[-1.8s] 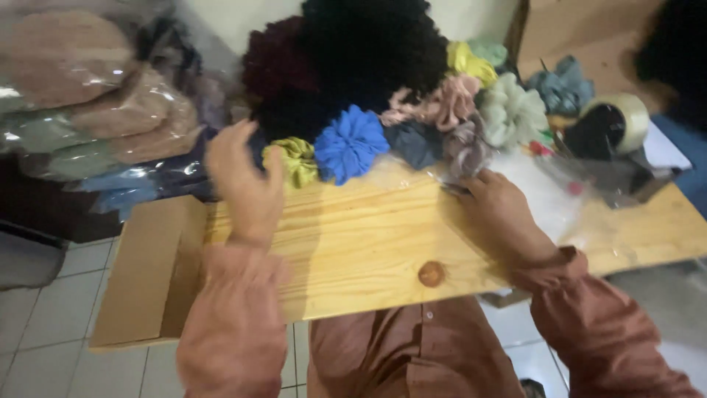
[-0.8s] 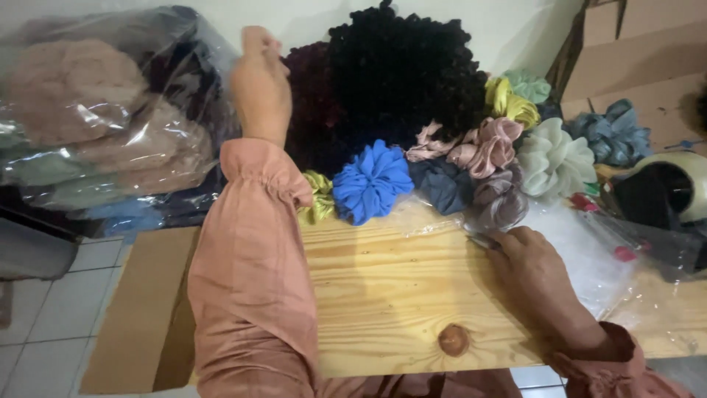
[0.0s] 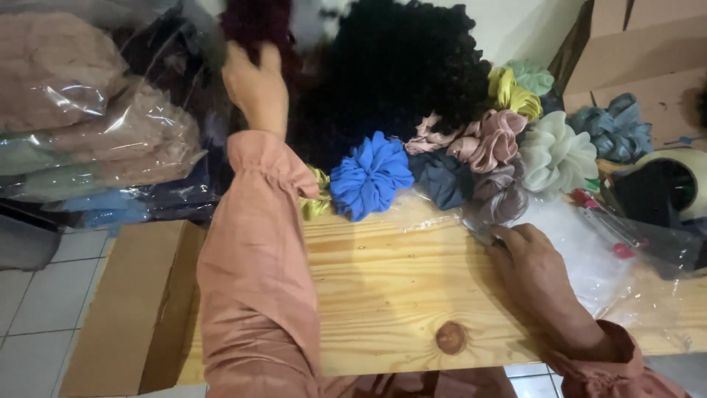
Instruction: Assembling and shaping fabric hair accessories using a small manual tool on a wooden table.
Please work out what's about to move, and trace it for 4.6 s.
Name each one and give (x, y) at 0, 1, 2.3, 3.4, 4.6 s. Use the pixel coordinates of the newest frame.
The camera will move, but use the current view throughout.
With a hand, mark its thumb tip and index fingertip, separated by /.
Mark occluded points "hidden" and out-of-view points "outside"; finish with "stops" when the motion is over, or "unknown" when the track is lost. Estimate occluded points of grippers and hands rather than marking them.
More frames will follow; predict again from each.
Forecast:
maroon ruffled fabric scrunchie: (258, 29) (369, 187) (368, 193) (378, 191) (375, 179)
small metal thread snips: (485, 238) (401, 194) (396, 210) (401, 209) (395, 199)
left hand: (267, 48)/(248, 43) (392, 215)/(383, 204) (378, 193)/(359, 179) (384, 207)/(368, 189) (386, 200)/(377, 176)
right hand: (491, 247)/(493, 230) (403, 203)/(394, 191) (420, 213)/(395, 208) (410, 214)/(395, 205) (405, 203)/(392, 194)

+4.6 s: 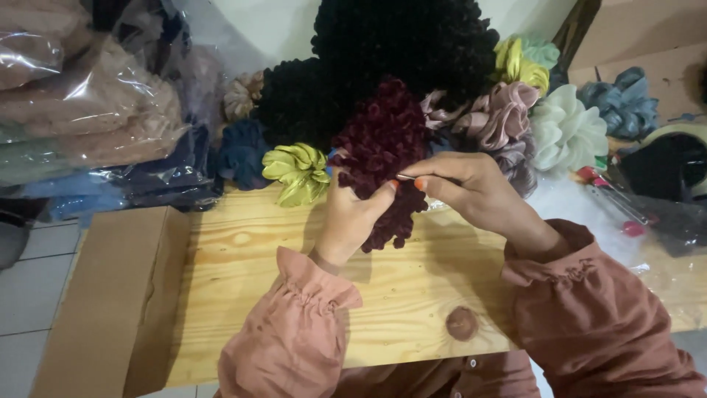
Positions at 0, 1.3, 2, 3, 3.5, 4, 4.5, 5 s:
maroon ruffled fabric scrunchie: (382, 157) (386, 164) (385, 165) (389, 172) stops
small metal thread snips: (407, 178) (414, 177) (422, 175) (415, 191) (413, 185) (421, 189) (412, 206) (415, 183)
left hand: (395, 180)/(385, 154) (393, 180)/(375, 155) (386, 183)/(363, 148) (378, 170)/(365, 144) (378, 166)/(370, 150) (370, 163)/(356, 141) (388, 172)/(362, 144) (396, 189)/(365, 150)
right hand: (418, 182)/(403, 172) (424, 182)/(406, 168) (435, 183)/(415, 169) (432, 196)/(409, 176) (424, 190)/(412, 189) (430, 190)/(407, 181) (425, 207)/(400, 182) (428, 184)/(405, 179)

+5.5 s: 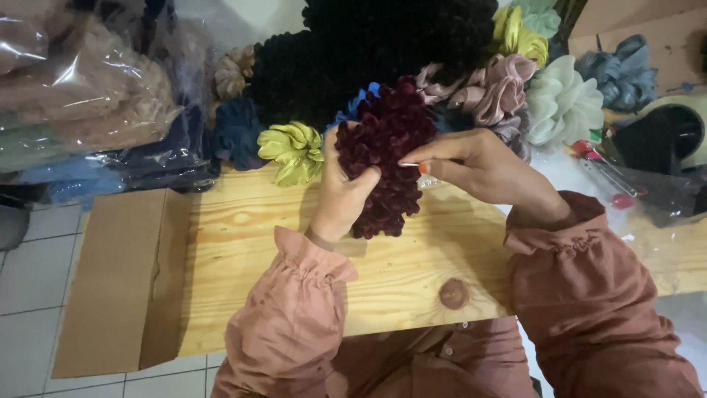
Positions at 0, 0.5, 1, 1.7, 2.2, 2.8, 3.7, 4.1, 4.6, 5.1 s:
maroon ruffled fabric scrunchie: (388, 151) (391, 156) (387, 157) (392, 164) (396, 164) (394, 165) (394, 158) (394, 160) (390, 157) (390, 157)
small metal thread snips: (411, 165) (408, 182) (413, 170) (418, 175) (419, 163) (420, 160) (424, 156) (411, 155) (402, 154) (414, 158)
left hand: (378, 170)/(355, 128) (389, 161)/(369, 131) (380, 149)/(367, 129) (382, 172)/(374, 153) (375, 173)/(372, 142) (375, 165)/(370, 141) (385, 170)/(389, 144) (392, 167)/(380, 162) (386, 167)/(372, 150) (380, 170)/(380, 121)
right hand: (423, 167)/(401, 161) (420, 179)/(394, 160) (424, 171)/(403, 164) (429, 174)/(404, 162) (431, 165)/(409, 157) (429, 163)/(410, 158) (437, 158)/(409, 144) (426, 158)/(405, 155) (416, 153)/(398, 151) (427, 156)/(401, 149)

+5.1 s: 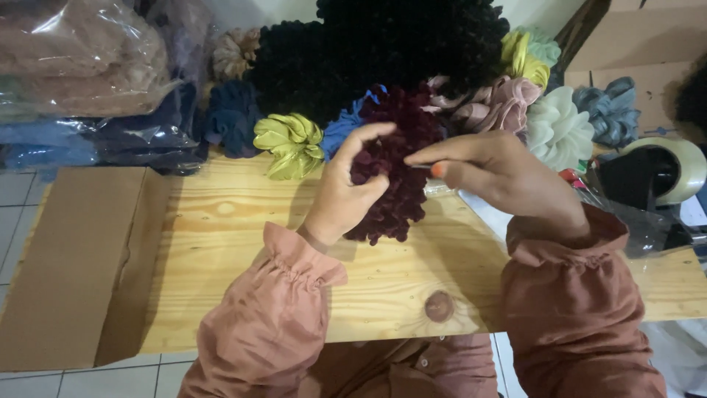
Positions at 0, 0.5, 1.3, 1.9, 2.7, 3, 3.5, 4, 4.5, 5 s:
maroon ruffled fabric scrunchie: (395, 161) (396, 165) (393, 166) (395, 162) (395, 165) (399, 165) (399, 172) stops
left hand: (384, 173)/(390, 124) (400, 169)/(382, 145) (382, 156)/(376, 143) (379, 167)/(378, 123) (379, 157)/(378, 167) (391, 171)/(375, 167) (381, 167)/(362, 152) (389, 177)/(371, 157) (394, 180)/(378, 159) (384, 172)/(367, 149)

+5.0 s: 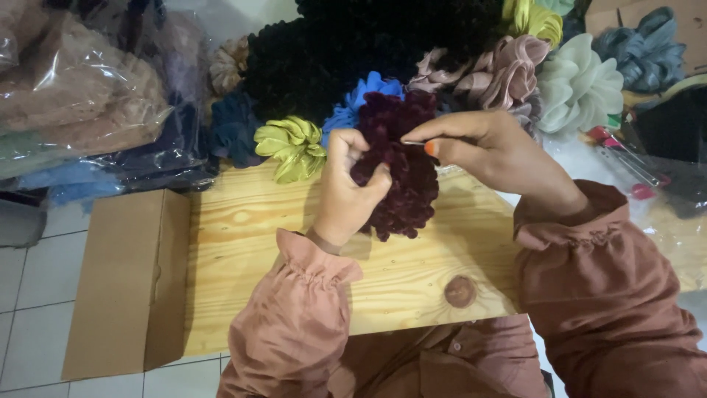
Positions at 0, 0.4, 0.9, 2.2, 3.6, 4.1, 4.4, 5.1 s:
small metal thread snips: (415, 143) (409, 158) (414, 155) (400, 177) (411, 169) (411, 157) (408, 159) (419, 150)
left hand: (383, 163)/(361, 142) (372, 158)/(355, 118) (382, 155)/(364, 146) (380, 155)/(354, 146) (377, 157)/(367, 141) (385, 158)/(371, 140) (390, 159)/(373, 137) (379, 154)/(356, 115)
right hand: (430, 144)/(408, 133) (426, 158)/(400, 142) (427, 156)/(400, 146) (416, 174)/(387, 159) (424, 167)/(396, 147) (423, 157)/(400, 146) (416, 157)/(396, 145) (429, 151)/(408, 141)

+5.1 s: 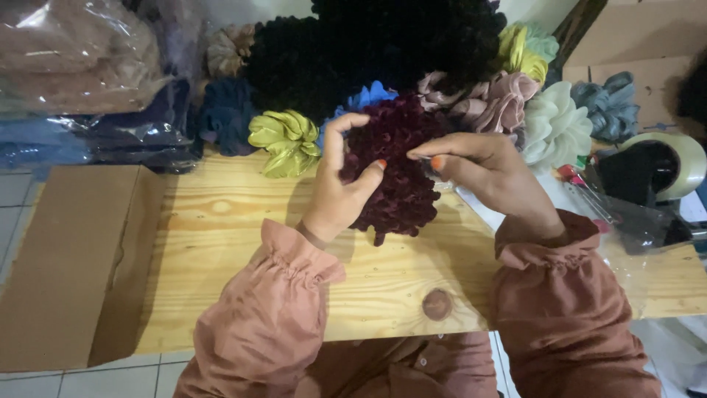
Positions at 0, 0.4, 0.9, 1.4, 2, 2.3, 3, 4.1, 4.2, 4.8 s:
maroon ruffled fabric scrunchie: (394, 166) (401, 170) (406, 171) (405, 168) (402, 165) (405, 164) (400, 149) (407, 158) (398, 156) (399, 153)
small metal thread snips: (423, 158) (423, 151) (417, 153) (415, 155) (413, 157) (421, 151) (434, 172) (440, 154) (451, 174) (417, 167)
left hand: (381, 158)/(365, 117) (388, 170)/(393, 154) (403, 171)/(389, 158) (398, 171)/(380, 149) (378, 169)/(374, 116) (390, 168)/(386, 138) (386, 167)/(375, 155) (398, 170)/(374, 147) (402, 171)/(375, 148) (392, 169)/(377, 145)
right hand: (432, 160)/(414, 149) (439, 154)/(418, 144) (430, 157)/(410, 145) (425, 158)/(409, 149) (422, 160)/(407, 148) (432, 157)/(415, 147) (441, 177)/(420, 159) (449, 162)/(430, 149) (450, 180)/(427, 169) (429, 174)/(411, 160)

